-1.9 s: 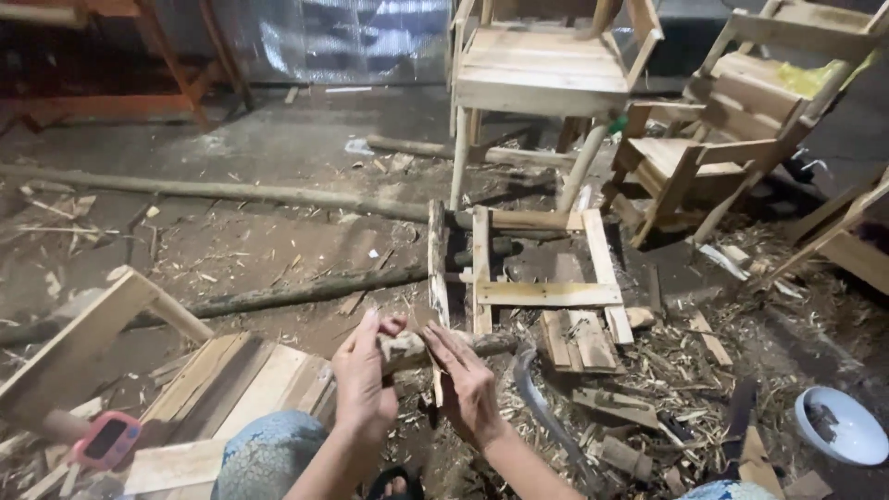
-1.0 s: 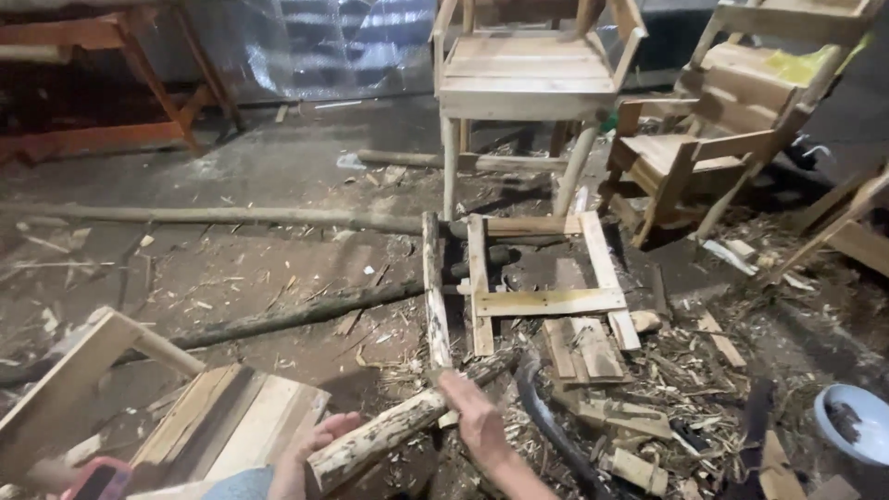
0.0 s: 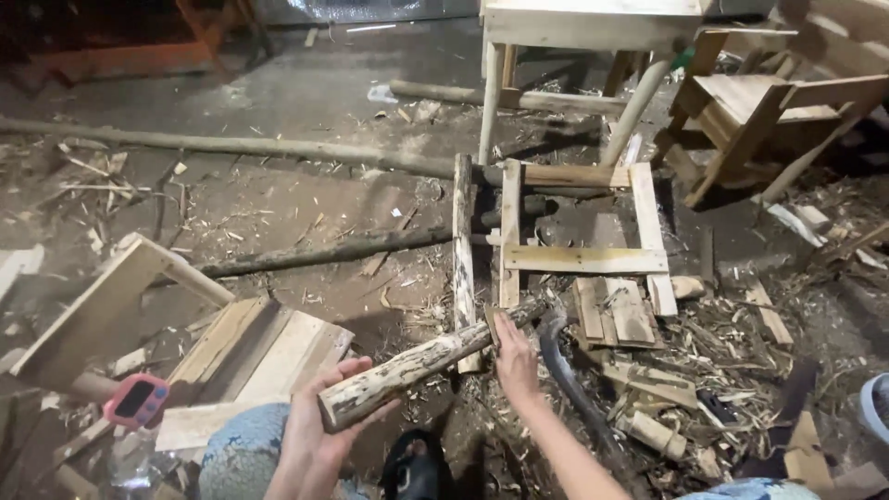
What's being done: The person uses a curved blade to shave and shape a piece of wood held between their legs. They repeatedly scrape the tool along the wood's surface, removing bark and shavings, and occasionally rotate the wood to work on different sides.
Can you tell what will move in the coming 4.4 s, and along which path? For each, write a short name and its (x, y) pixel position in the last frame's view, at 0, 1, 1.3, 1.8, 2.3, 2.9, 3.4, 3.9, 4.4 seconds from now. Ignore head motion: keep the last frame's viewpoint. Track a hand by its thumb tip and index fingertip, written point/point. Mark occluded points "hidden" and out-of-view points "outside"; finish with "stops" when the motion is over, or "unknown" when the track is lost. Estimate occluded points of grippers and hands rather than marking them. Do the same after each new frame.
small brown piece of sandpaper: (493, 326) (483, 335) (463, 327) (485, 322) (484, 328) (418, 350) (374, 377) (412, 353) (445, 344)
left hand: (344, 373)/(359, 361) (310, 365)/(350, 359) (309, 364)/(336, 369) (307, 345)/(342, 362) (339, 357)/(374, 345) (333, 356)/(372, 356) (313, 361)/(370, 359) (323, 362)/(377, 363) (359, 363)/(388, 380)
right hand: (507, 345)/(494, 311) (484, 334)/(479, 312) (474, 336)/(465, 311) (494, 327)/(488, 303) (493, 338)/(485, 314) (426, 369)/(402, 330) (412, 427)/(378, 369) (415, 376)/(420, 343) (455, 363)/(447, 337)

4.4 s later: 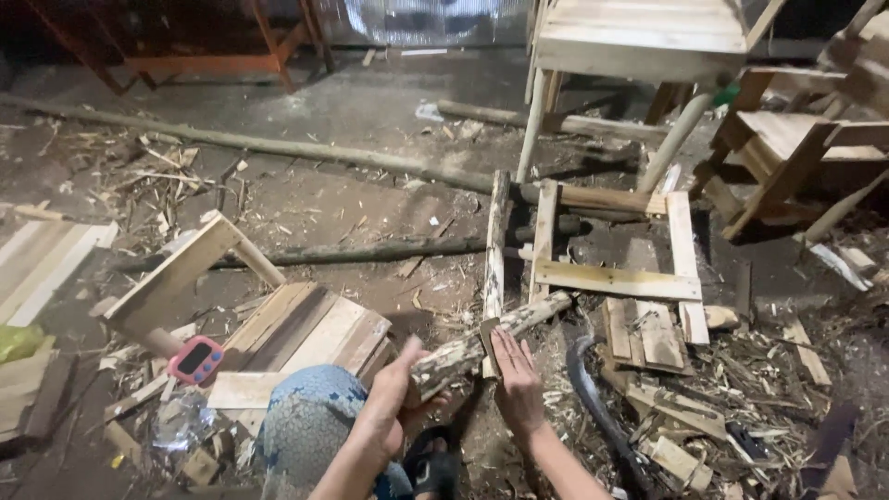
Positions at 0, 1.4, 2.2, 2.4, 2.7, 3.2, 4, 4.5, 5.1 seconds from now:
short debarked wooden pole with mottled surface: (479, 343) (472, 341) (481, 350) (490, 353) (497, 356) (495, 364) (505, 390) (518, 390) (551, 461)
small brown piece of sandpaper: (490, 340) (552, 339) (549, 342) (516, 340) (552, 345) (514, 351) (556, 363) hidden hidden
left hand: (418, 340)/(440, 361) (390, 323)/(413, 328) (397, 349)/(403, 340) (409, 352)/(411, 344) (412, 361)/(415, 338) (426, 391)/(424, 337) (431, 437)/(458, 390) (422, 437)/(464, 391) outside/(688, 494)
right hand: (499, 359)/(493, 334) (564, 360)/(552, 326) (563, 368)/(554, 329) (521, 349)/(514, 334) (553, 360)/(540, 337) (523, 367)/(503, 334) (565, 364)/(564, 368) (569, 366)/(571, 363) (538, 362)/(547, 362)

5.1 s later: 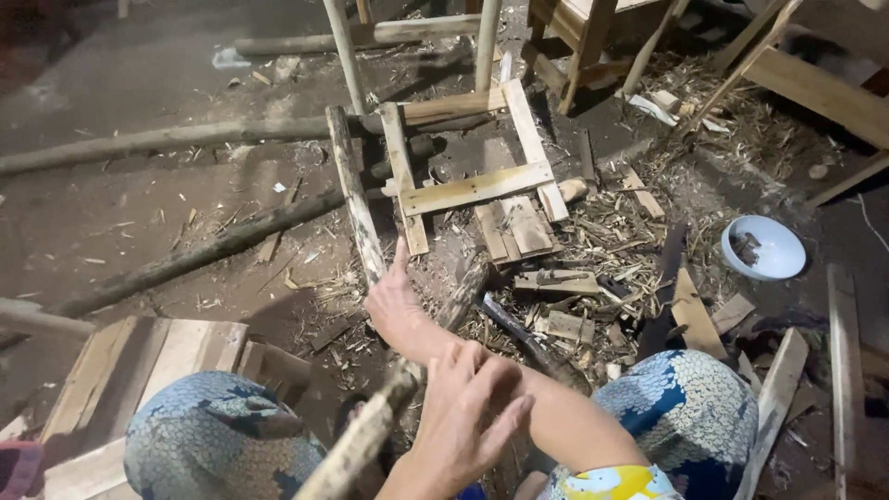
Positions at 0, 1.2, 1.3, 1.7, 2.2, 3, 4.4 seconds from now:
short debarked wooden pole with mottled surface: (403, 385) (403, 385) (403, 385) (403, 385) (403, 385) (418, 384) (367, 370)
small brown piece of sandpaper: hidden (399, 269) hidden hidden hidden hidden (399, 331)
left hand: (527, 397)/(516, 377) (560, 465)/(543, 432) (517, 393)/(492, 372) (509, 385)/(491, 369) (412, 307)/(346, 258) (412, 473)/(404, 383) (357, 352)/(387, 370)
right hand: (397, 301)/(405, 298) (406, 297)/(414, 304) (409, 303)/(411, 306) (413, 296)/(415, 306) (350, 329)/(322, 273) (430, 297)/(398, 262) (403, 345)/(394, 320)

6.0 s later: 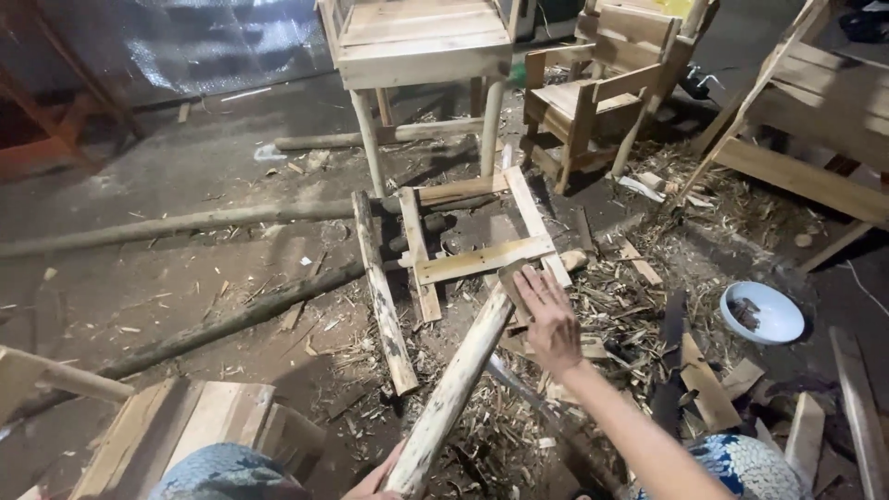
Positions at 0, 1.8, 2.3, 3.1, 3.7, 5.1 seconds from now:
short debarked wooden pole with mottled surface: hidden (441, 398) (428, 406) (427, 413) stops
small brown piece of sandpaper: (514, 282) (485, 294) (457, 307) (420, 367) (450, 313) (435, 351)
right hand: (521, 311)/(511, 280) (488, 332)/(482, 292) (469, 327)/(454, 321) (442, 381)/(423, 362) (459, 337)/(450, 320) (445, 370)/(432, 353)

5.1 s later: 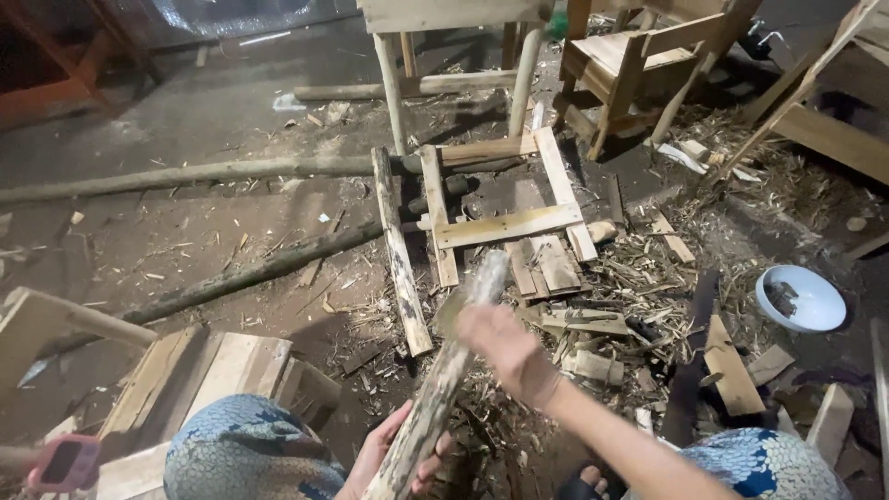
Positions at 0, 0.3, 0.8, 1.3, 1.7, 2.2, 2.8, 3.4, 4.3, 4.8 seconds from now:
short debarked wooden pole with mottled surface: (443, 381) (433, 386) (439, 342) (444, 284) (443, 292) (433, 321) (437, 315) (430, 324) (429, 326) (441, 314)
small brown piece of sandpaper: (453, 317) (435, 347) (497, 238) (465, 245) (460, 245) (426, 309) (458, 236) (437, 274) (438, 294) (481, 247)
left hand: (411, 404)/(446, 395) (406, 396)/(443, 398) (422, 327)/(454, 353) (442, 261)/(463, 291) (441, 257)/(464, 281) (434, 268)/(457, 276) (436, 275)/(453, 297) (426, 281)/(452, 281) (436, 296)/(454, 293) (442, 318)/(449, 287)
right hand: (463, 337)/(450, 318) (455, 359)/(440, 346) (517, 266)/(494, 245) (489, 279)/(463, 255) (492, 255)/(468, 240) (444, 283)/(417, 277) (454, 255)/(443, 240) (455, 272)/(443, 262) (460, 287)/(446, 277) (490, 248)/(480, 234)

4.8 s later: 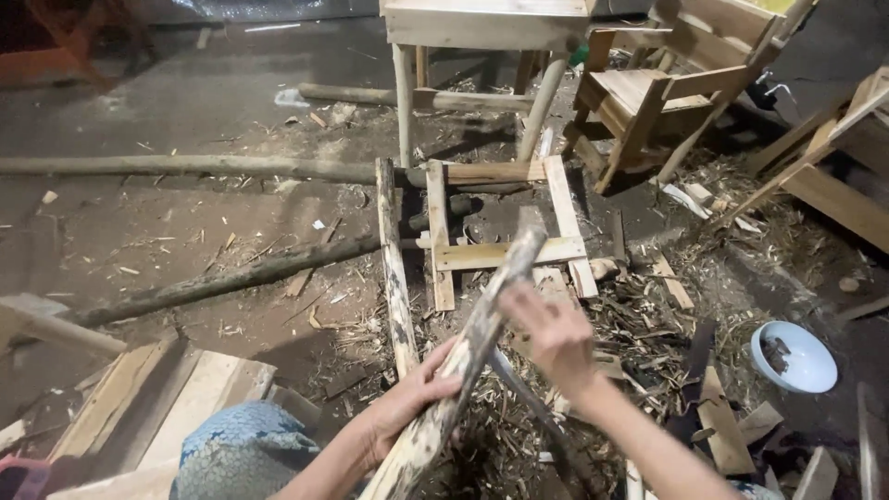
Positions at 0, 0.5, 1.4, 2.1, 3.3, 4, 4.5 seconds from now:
short debarked wooden pole with mottled surface: (458, 372) (480, 385) (485, 384) (489, 395) (453, 395) (487, 414) (469, 419)
small brown piece of sandpaper: (506, 300) (557, 267) (549, 277) (554, 291) (501, 327) (565, 291) (534, 321)
left hand: (463, 383)/(465, 338) (478, 429)/(477, 353) (471, 442)/(488, 355) (469, 453)/(488, 371) (455, 351)/(489, 362) (476, 408)/(496, 430) (459, 404)/(485, 430)
right hand: (514, 302)/(506, 286) (555, 274)/(551, 268) (564, 292)/(543, 276) (558, 296)/(544, 291) (513, 338)/(504, 315) (566, 310)/(553, 293) (535, 343)/(530, 321)

